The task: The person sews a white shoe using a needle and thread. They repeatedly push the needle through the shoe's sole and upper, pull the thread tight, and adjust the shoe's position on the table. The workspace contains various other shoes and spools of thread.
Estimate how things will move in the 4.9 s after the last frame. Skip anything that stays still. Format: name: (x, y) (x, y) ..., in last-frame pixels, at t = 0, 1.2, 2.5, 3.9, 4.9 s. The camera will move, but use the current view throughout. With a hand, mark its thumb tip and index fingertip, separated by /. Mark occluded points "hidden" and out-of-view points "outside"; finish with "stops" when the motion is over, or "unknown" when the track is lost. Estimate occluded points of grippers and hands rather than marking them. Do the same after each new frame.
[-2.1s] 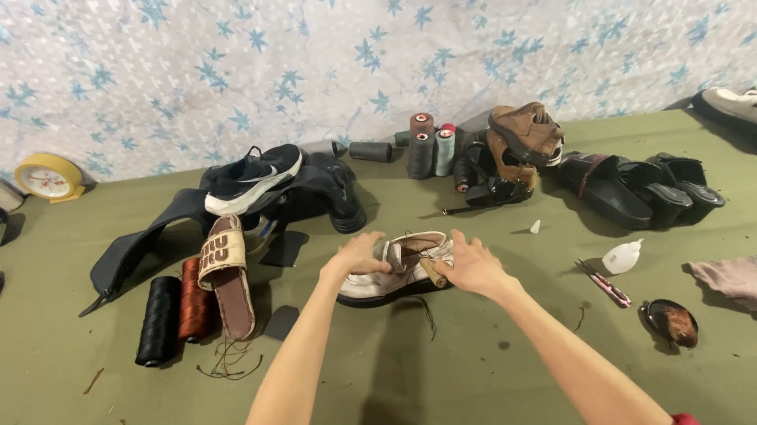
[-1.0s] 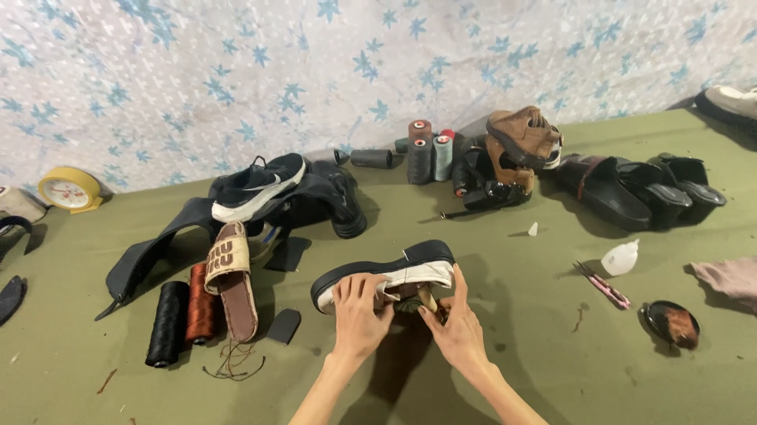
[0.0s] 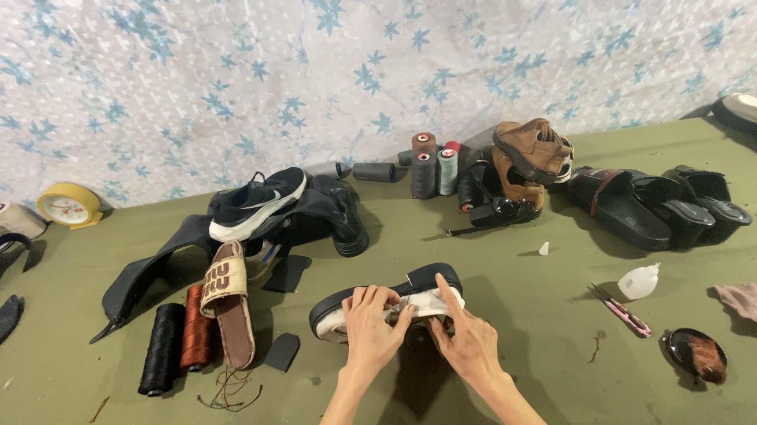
wooden-handled sewing awl: (431, 326) (427, 339) (420, 353) (427, 352) (428, 348)
left hand: (411, 307)/(398, 307) (393, 304)/(399, 297) (389, 296)/(390, 301) stops
right hand: (433, 318)/(441, 278) (430, 339)/(451, 299) (419, 352)/(430, 320) (421, 351)/(437, 318) (426, 348)/(442, 303)

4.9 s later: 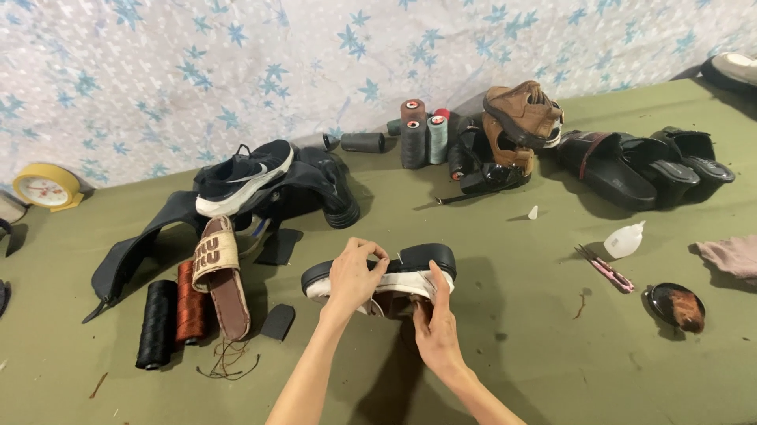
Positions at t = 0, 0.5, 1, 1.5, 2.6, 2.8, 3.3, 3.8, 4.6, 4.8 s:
wooden-handled sewing awl: (421, 308) (414, 306) (412, 306) (407, 304) stops
left hand: (384, 259)/(385, 263) (384, 253)/(387, 255) (387, 245)/(388, 249) (384, 236)/(386, 230) (390, 243)/(416, 240) (395, 250)/(406, 251) (384, 243)/(413, 235) (383, 239)/(393, 244) (390, 244)/(391, 246) (389, 250)/(386, 250)
right hand: (419, 308)/(434, 265) (413, 306)/(444, 264) (411, 307)/(436, 267) (403, 306)/(431, 271) stops

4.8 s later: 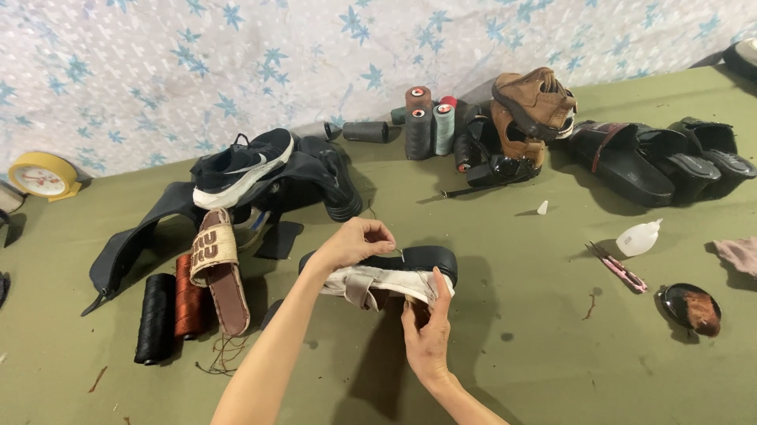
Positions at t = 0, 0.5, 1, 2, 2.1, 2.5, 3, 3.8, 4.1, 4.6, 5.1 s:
left hand: (394, 247)/(391, 248) (394, 246)/(393, 249) (394, 247)/(392, 251) (397, 254)/(394, 259) (388, 255)/(390, 261) (380, 260)/(393, 259) (389, 272)/(402, 266) (392, 296)/(391, 259) (370, 287)/(390, 257) (374, 279)/(387, 249) (384, 282)/(386, 252)
right hand: (408, 305)/(435, 271) (406, 305)/(434, 272) (407, 307)/(433, 272) (412, 311)/(437, 273) (410, 309)/(437, 273) (413, 311)/(437, 274) (416, 311)/(439, 274) (417, 309)/(441, 272) (419, 316)/(456, 280) (409, 309)/(415, 290) (414, 285)/(408, 297)

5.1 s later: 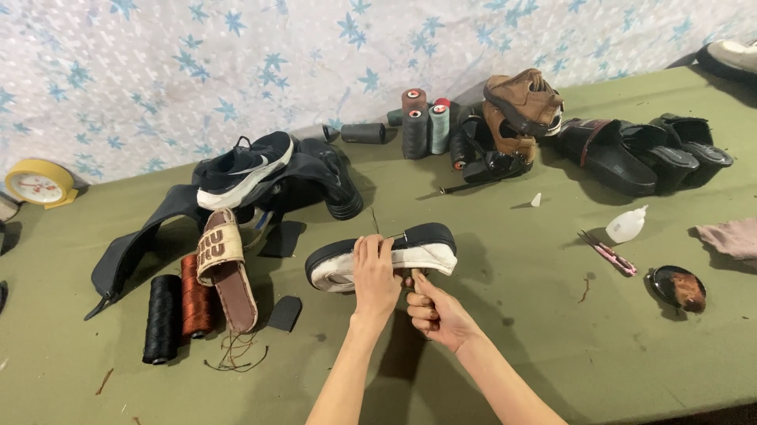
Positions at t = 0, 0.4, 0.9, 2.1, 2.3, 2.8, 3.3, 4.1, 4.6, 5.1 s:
white shoe with black sole: (382, 257) (381, 257) (381, 256) (377, 267) (374, 266) (390, 267) (404, 275) (395, 269) stops
wooden-handled sewing awl: (418, 279) (420, 277) (422, 275) (466, 282) (464, 284) (474, 292) (498, 270) stops
dark sewing thread: (399, 235) (397, 235) (397, 233) (432, 284) (432, 284) (432, 284) (432, 284) hidden hidden hidden
left hand: (387, 275)/(389, 245) (383, 273)/(387, 244) (378, 265)/(388, 239) (382, 246)/(374, 248) (372, 238)/(369, 237) (395, 252)/(394, 254) (421, 261)/(416, 261) (409, 251)/(405, 251) stops
right hand: (417, 274)/(412, 286) (416, 285)/(425, 280) (422, 287)/(432, 280) (457, 291)/(452, 300) (455, 292)/(452, 302) (462, 299)/(466, 305) (476, 280)/(469, 265) (431, 252)/(433, 254) (425, 256)/(432, 256) (429, 259)/(433, 254)

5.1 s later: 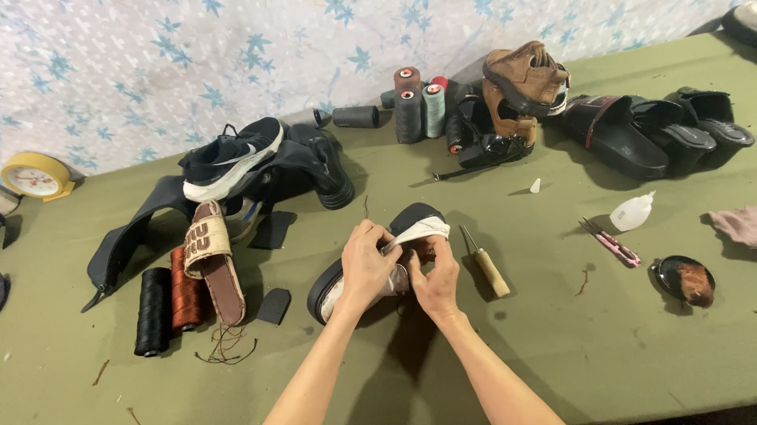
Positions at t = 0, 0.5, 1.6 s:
left hand: (396, 248)/(391, 247) (397, 253)/(391, 251) (400, 263)/(392, 260)
right hand: (416, 252)/(419, 247) (420, 252)/(419, 253) (416, 265)/(412, 261)

